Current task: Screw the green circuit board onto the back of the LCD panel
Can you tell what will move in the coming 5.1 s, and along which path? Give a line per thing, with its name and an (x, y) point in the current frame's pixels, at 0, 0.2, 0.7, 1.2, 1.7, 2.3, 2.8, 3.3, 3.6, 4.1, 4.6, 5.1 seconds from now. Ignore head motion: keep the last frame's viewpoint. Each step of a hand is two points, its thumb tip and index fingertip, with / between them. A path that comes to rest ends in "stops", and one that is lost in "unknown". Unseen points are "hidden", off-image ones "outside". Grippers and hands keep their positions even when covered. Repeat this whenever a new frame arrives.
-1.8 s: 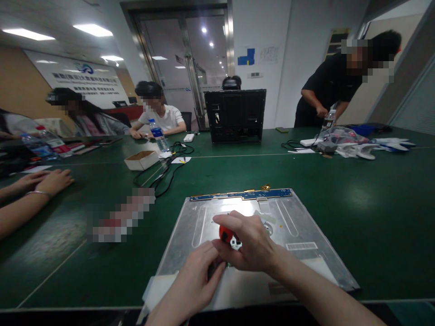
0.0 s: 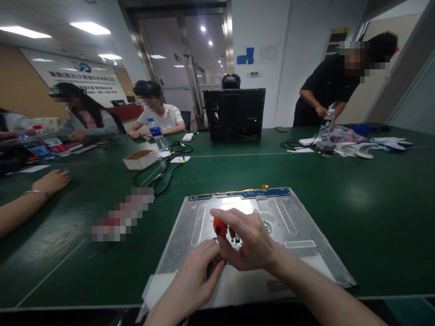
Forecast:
right hand: (223, 239)/(211, 215) (218, 242)/(213, 220) (221, 239)/(214, 217) (223, 241)/(212, 216) (220, 241)/(212, 217) (215, 242)/(213, 215) (217, 239)/(215, 216) (219, 240)/(214, 219) (221, 241)/(211, 215) (218, 241)/(213, 220) (217, 247)/(210, 218) (214, 250)/(212, 227)

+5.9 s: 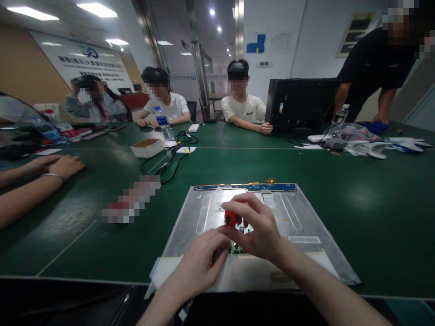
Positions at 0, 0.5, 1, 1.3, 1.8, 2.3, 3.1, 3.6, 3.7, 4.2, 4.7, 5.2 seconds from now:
orange and black screwdriver: (231, 219) (232, 218) (222, 213) (222, 219) (220, 226) (228, 229) (230, 225) (231, 225) (231, 225) (230, 222) (228, 230) (231, 227)
right hand: (222, 228)/(221, 210) (222, 231)/(227, 210) (219, 225)/(213, 209) (202, 232)/(223, 220) (207, 238)/(219, 225) (220, 239)/(228, 229) (228, 230)/(227, 223) (229, 229)/(228, 223) (230, 232)/(227, 224) (224, 228)/(231, 222) (230, 239)/(225, 230) (225, 233)/(232, 226)

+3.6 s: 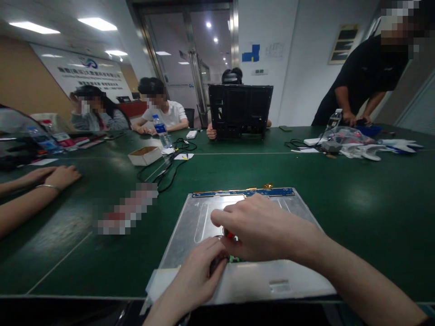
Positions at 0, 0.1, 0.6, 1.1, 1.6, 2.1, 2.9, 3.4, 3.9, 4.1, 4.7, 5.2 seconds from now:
orange and black screwdriver: (228, 234) (228, 233) (227, 230) (226, 239) (229, 236) (231, 234) (229, 229) (233, 223) (229, 231) (226, 233) (229, 232) (231, 233)
right hand: (226, 238)/(226, 232) (228, 241)/(224, 233) (221, 238)/(228, 231) (227, 248)/(222, 239) (222, 242)/(229, 235) (220, 247)/(230, 233) (221, 238)/(231, 232) (218, 234)/(233, 225) (220, 241)/(229, 233) (224, 243)/(224, 235) (220, 242)/(227, 231) (218, 246)/(224, 230)

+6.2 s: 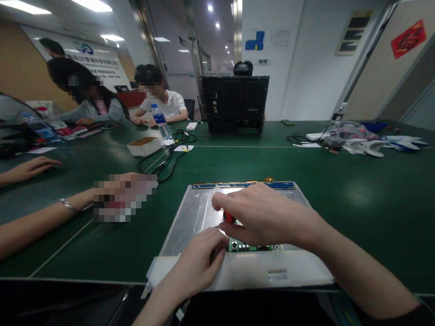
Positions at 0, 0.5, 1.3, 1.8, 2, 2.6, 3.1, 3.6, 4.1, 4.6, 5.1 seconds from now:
right hand: (225, 225)/(225, 216) (230, 238)/(218, 222) (225, 231)/(224, 215) (222, 226)/(224, 214) (226, 231)/(223, 217) (220, 230)/(228, 220) (225, 228)/(224, 220) (224, 228)/(226, 219) (224, 231)/(226, 224) (230, 224)/(227, 222) (229, 226)/(226, 222)

